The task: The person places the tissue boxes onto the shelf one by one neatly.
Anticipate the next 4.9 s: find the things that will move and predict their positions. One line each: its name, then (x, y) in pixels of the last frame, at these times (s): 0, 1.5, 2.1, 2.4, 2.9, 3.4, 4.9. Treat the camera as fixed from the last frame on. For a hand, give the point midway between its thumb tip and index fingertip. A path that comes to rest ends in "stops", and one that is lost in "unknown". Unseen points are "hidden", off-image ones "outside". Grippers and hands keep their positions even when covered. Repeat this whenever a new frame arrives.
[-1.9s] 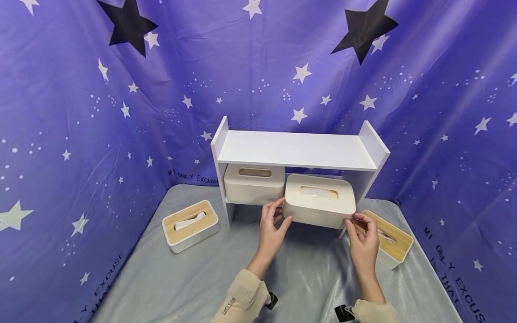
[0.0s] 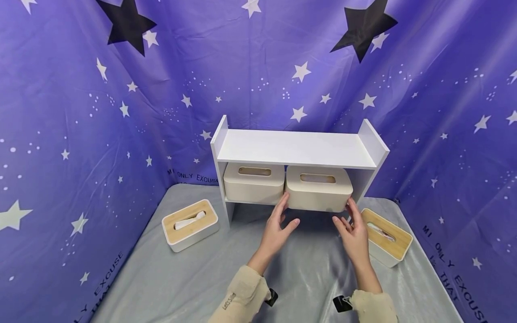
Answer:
left hand: (298, 207) (297, 211) (296, 218) (296, 221) (294, 223) (289, 226) (227, 218)
right hand: (347, 208) (337, 215) (332, 219) (327, 221) (318, 229) (309, 237) (302, 246)

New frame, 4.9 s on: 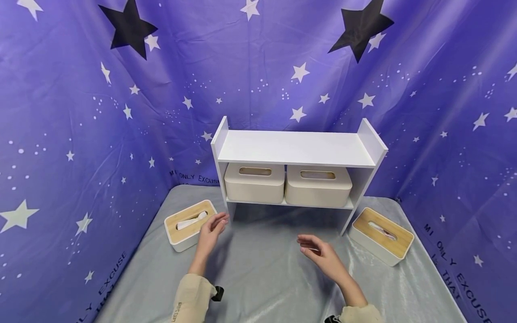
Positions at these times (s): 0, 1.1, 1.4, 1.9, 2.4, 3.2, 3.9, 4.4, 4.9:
white tissue box with wooden lid: (192, 225) (192, 225) (194, 223) (193, 225) (194, 226) (200, 231) (202, 236) stops
left hand: (228, 218) (174, 221) (169, 231) (168, 235) (168, 235) (172, 233) (176, 237) (179, 242) (183, 249)
right hand: (302, 245) (304, 246) (304, 247) (302, 247) (300, 246) (272, 252) (242, 252) (233, 249) (229, 250)

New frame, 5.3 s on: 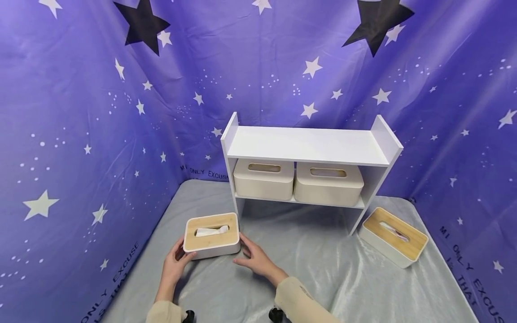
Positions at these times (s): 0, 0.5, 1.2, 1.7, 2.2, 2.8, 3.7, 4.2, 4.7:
white tissue box with wooden lid: (212, 235) (217, 237) (224, 235) (230, 232) (237, 228) (243, 226) (251, 220) (257, 218) (261, 216)
left hand: (192, 245) (197, 246) (203, 243) (208, 239) (213, 236) (218, 234) (223, 228) (228, 226) (232, 224)
right hand: (239, 247) (245, 246) (252, 243) (260, 240) (269, 237) (276, 236) (286, 233) (294, 232) (298, 231)

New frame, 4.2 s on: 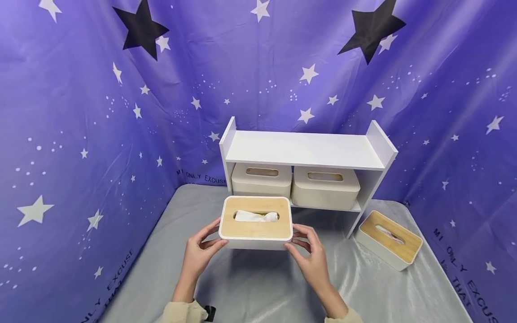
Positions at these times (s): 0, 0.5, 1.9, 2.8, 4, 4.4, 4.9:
white tissue box with wooden lid: (256, 222) (260, 219) (265, 214) (269, 211) (271, 202) (272, 198) (274, 193)
left hand: (227, 230) (230, 228) (234, 222) (236, 218) (237, 211) (238, 207) (239, 201)
right hand: (292, 235) (297, 235) (305, 231) (309, 228) (313, 222) (315, 219) (318, 213)

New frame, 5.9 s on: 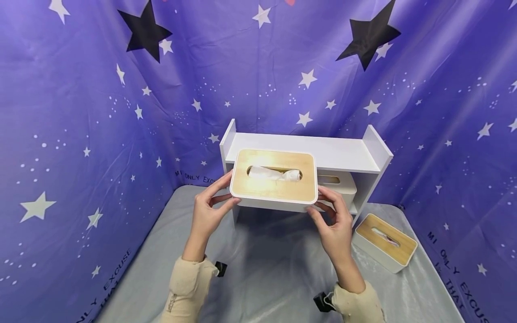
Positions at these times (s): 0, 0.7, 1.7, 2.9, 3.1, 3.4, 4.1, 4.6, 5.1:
white tissue box with wooden lid: (274, 179) (274, 176) (275, 171) (273, 164) (274, 163) (273, 162) (273, 158) (272, 156) (270, 153)
left hand: (239, 186) (240, 181) (241, 175) (240, 168) (241, 167) (240, 171) (241, 169) stops
right hand: (317, 198) (316, 193) (318, 184) (314, 183) (314, 182) (314, 182) (309, 178) (306, 176) (303, 172)

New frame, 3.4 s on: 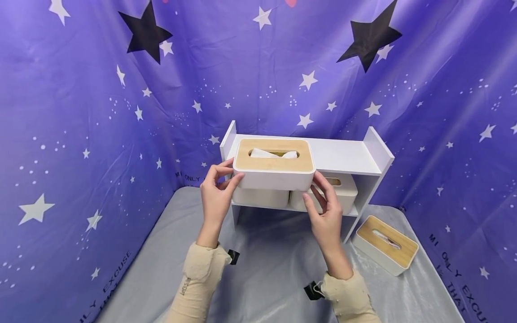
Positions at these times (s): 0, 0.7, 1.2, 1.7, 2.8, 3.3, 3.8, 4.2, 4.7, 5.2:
white tissue box with wooden lid: (274, 163) (273, 160) (273, 157) (270, 154) (267, 149) (266, 146) stops
left hand: (241, 173) (241, 171) (241, 171) (240, 168) (241, 167) (239, 168) (243, 170) (253, 176) (273, 188) (298, 205)
right hand: (315, 184) (310, 180) (307, 178) (304, 174) (297, 172) (292, 173) (288, 172) (288, 174) (293, 185) (313, 201)

